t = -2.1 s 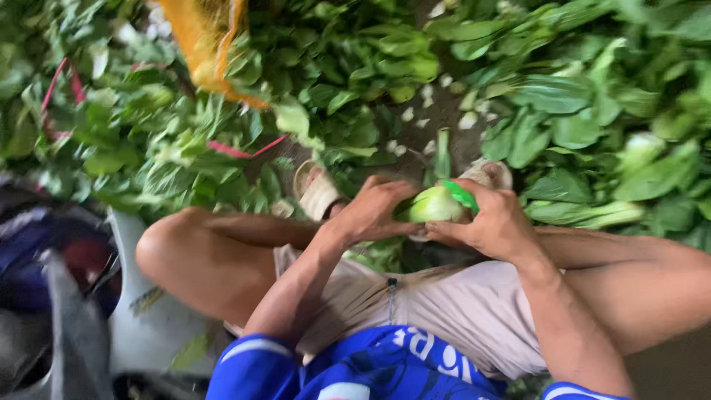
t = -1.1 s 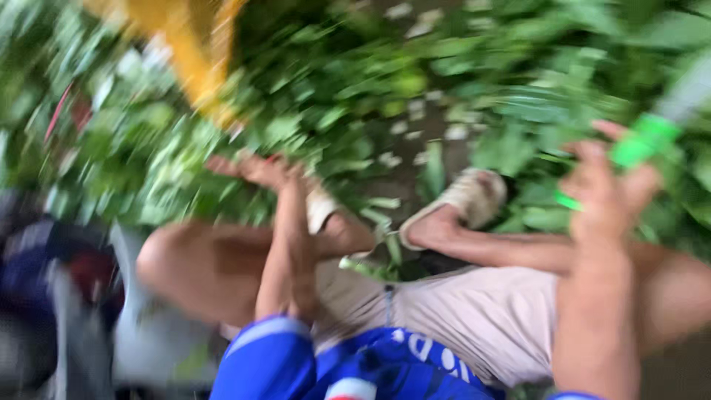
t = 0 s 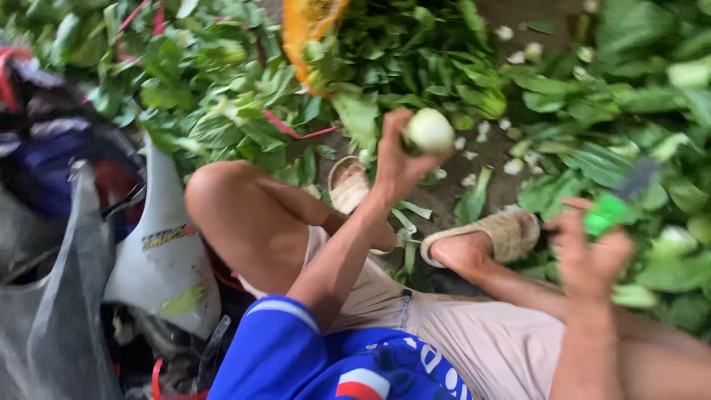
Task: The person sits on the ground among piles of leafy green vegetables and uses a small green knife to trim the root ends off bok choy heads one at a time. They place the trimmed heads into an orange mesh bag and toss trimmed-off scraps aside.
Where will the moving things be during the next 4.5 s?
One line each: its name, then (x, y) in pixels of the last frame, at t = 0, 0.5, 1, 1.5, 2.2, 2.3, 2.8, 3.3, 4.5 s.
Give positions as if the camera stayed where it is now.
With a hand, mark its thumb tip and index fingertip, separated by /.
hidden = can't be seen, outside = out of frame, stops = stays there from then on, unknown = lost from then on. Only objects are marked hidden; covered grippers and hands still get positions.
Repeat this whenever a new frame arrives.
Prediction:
green utility knife: (611, 209) (675, 251) (634, 263) (513, 232) (557, 215) (546, 215) (525, 237) (705, 273) (493, 233)
bok choy head: (427, 132) (543, 231) hidden hidden hidden hidden hidden hidden hidden
small bok choy head: hidden hidden (401, 167) (461, 204) (406, 231) (421, 209) (482, 238) hidden hidden
left hand: (437, 149)/(405, 116) (441, 193)/(438, 162) (392, 176)/(380, 154) (461, 233)/(480, 210) (402, 223)/(418, 215) (399, 237)/(415, 230) (428, 231)/(435, 206) (377, 149)/(368, 143) (462, 241)/(437, 209)
right hand: (568, 210)/(567, 203) (616, 250)/(618, 236) (676, 255)/(650, 240) (479, 244)/(500, 213) (519, 224)/(519, 218) (511, 227)/(511, 220) (527, 262)/(535, 238) (653, 254)/(660, 241) (497, 233)/(513, 229)

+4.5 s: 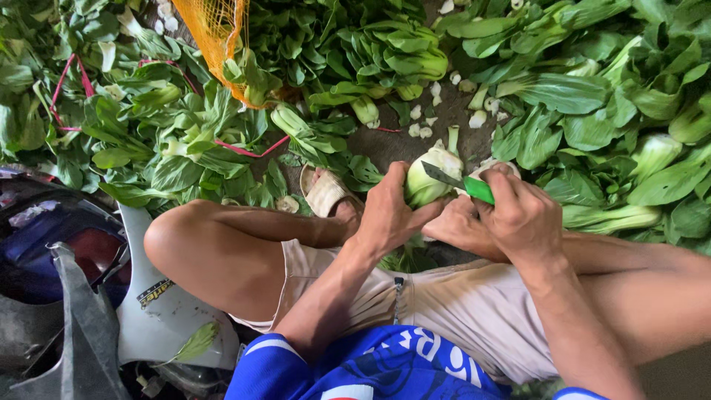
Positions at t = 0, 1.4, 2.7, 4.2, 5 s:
green utility knife: (471, 187) (571, 141) (503, 186) outside (595, 158)
bok choy head: (306, 136) (351, 124) (463, 203) hidden hidden
leafy bok choy bunch: (408, 53) (408, 53) (408, 53) (408, 53) (394, 60)
left hand: (442, 203)/(410, 177) (361, 134)/(332, 125) (442, 213)/(451, 189) (417, 93)/(437, 73) (403, 91)/(402, 89)
right hand: (475, 185)/(490, 176) (533, 154)/(523, 146) (475, 225)/(489, 179) outside (547, 167)/(547, 154)

